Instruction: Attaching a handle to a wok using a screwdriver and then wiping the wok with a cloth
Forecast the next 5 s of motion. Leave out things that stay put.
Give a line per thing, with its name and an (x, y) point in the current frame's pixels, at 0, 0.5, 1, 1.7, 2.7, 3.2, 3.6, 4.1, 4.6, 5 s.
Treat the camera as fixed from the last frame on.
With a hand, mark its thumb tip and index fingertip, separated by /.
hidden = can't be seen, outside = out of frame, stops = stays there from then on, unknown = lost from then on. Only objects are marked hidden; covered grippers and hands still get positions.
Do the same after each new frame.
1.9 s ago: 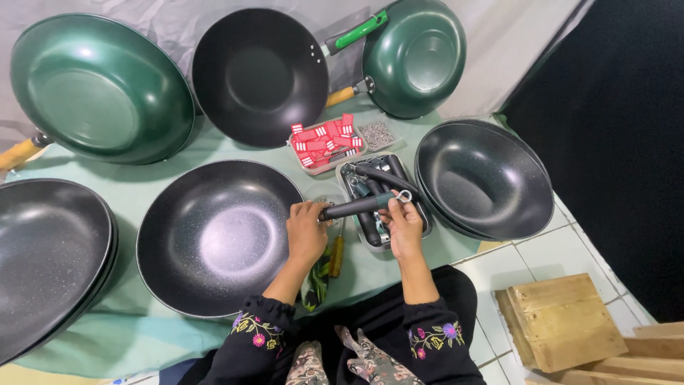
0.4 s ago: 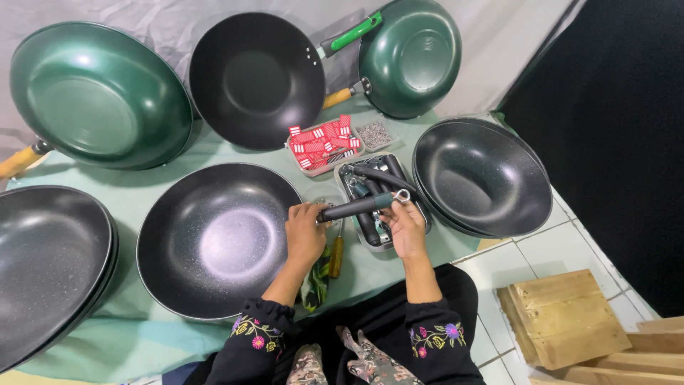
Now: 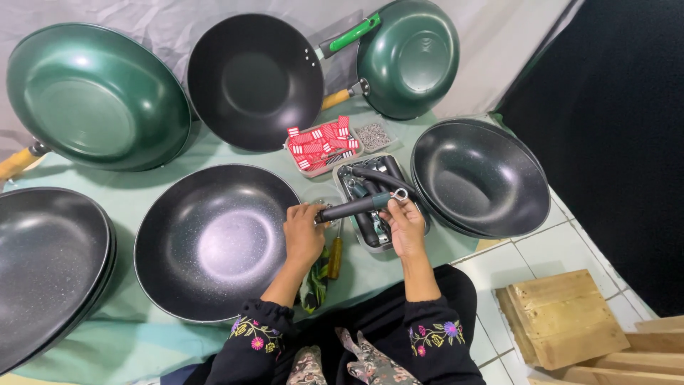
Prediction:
right hand: (391, 201)/(392, 194) (408, 198)/(402, 197) (405, 199)/(400, 200) (401, 190)/(400, 184) (403, 194)/(400, 188) (404, 193)/(401, 187) (407, 195)/(403, 188) (402, 195)/(398, 187) (402, 195)/(399, 184) (395, 203)/(401, 182)

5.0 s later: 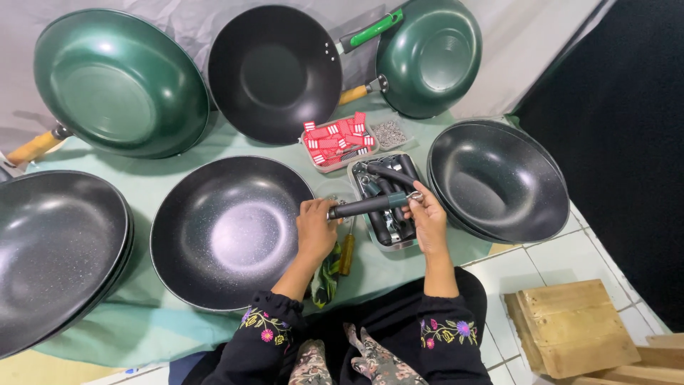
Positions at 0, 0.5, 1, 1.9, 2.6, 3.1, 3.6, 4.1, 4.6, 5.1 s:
right hand: (410, 202)/(417, 181) (415, 195)/(418, 184) (414, 199)/(415, 188) (413, 202)/(416, 189) (413, 194)/(408, 193) (413, 194)/(408, 193) (411, 192)/(413, 190) (412, 192)/(410, 189) (413, 192)/(415, 188) (414, 201)/(416, 189)

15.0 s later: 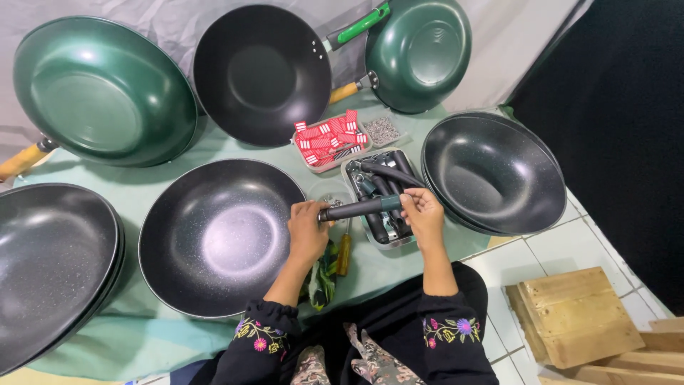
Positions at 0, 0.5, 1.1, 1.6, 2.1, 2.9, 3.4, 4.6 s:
left hand: (333, 225)/(328, 209) (333, 225)/(328, 209) (333, 224)/(328, 209) (331, 226)/(328, 209) (332, 224)/(327, 209) (331, 225)/(326, 209) (332, 224)/(328, 207) (329, 236)/(332, 225)
right hand: (403, 197)/(405, 192) (404, 196)/(403, 198) (406, 202)/(405, 190) (402, 196)/(404, 191) (405, 201)/(403, 195) (402, 193)/(404, 206) (406, 190)/(402, 199) (400, 186)/(401, 180)

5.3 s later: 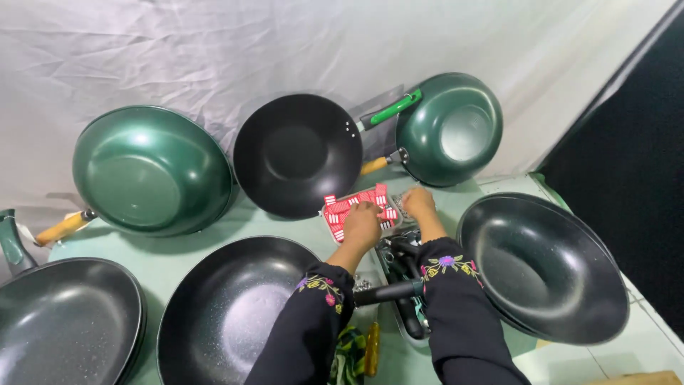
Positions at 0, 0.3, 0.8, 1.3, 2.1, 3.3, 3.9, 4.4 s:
red and white label tag: hidden hidden hidden (352, 215) (348, 336) outside outside outside
small metal tag pin: hidden hidden hidden (422, 179) (369, 304) outside outside outside
left hand: (379, 221)/(380, 214) (374, 222)/(374, 222) (364, 214)/(364, 211) (361, 213)/(360, 212) (344, 339)/(337, 330) outside outside outside
right hand: (408, 205)/(402, 205) (411, 211)/(406, 210) (410, 208)/(405, 210) (424, 174)/(422, 173) (376, 296)/(370, 290) outside outside outside

